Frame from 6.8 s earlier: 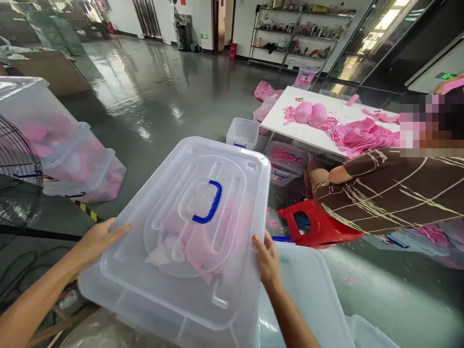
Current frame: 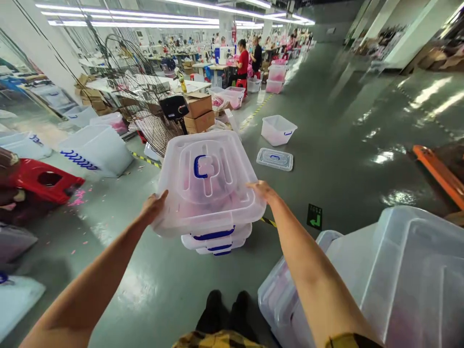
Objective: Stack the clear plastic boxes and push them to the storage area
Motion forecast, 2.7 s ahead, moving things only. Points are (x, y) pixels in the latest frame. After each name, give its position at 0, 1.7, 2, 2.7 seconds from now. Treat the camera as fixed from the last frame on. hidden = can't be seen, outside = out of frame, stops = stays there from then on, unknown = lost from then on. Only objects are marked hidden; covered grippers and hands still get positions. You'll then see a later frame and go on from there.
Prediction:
clear lidded plastic box with blue handle: (208, 184) hidden (255, 179) (193, 265)
short stack of clear plastic boxes: (216, 240) hidden hidden (175, 343)

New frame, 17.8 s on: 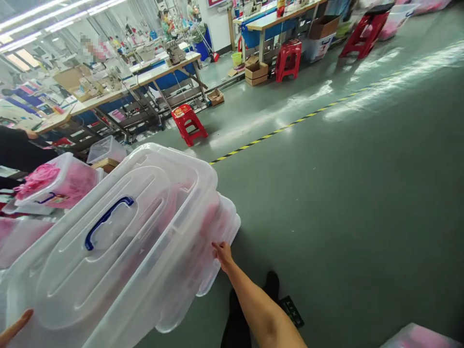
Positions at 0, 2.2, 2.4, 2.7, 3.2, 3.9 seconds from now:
clear lidded plastic box with blue handle: hidden hidden hidden hidden (347, 166) (330, 152)
short stack of clear plastic boxes: hidden hidden hidden hidden (271, 216) (243, 212)
tall stack of clear plastic boxes: (420, 338) hidden hidden hidden outside outside

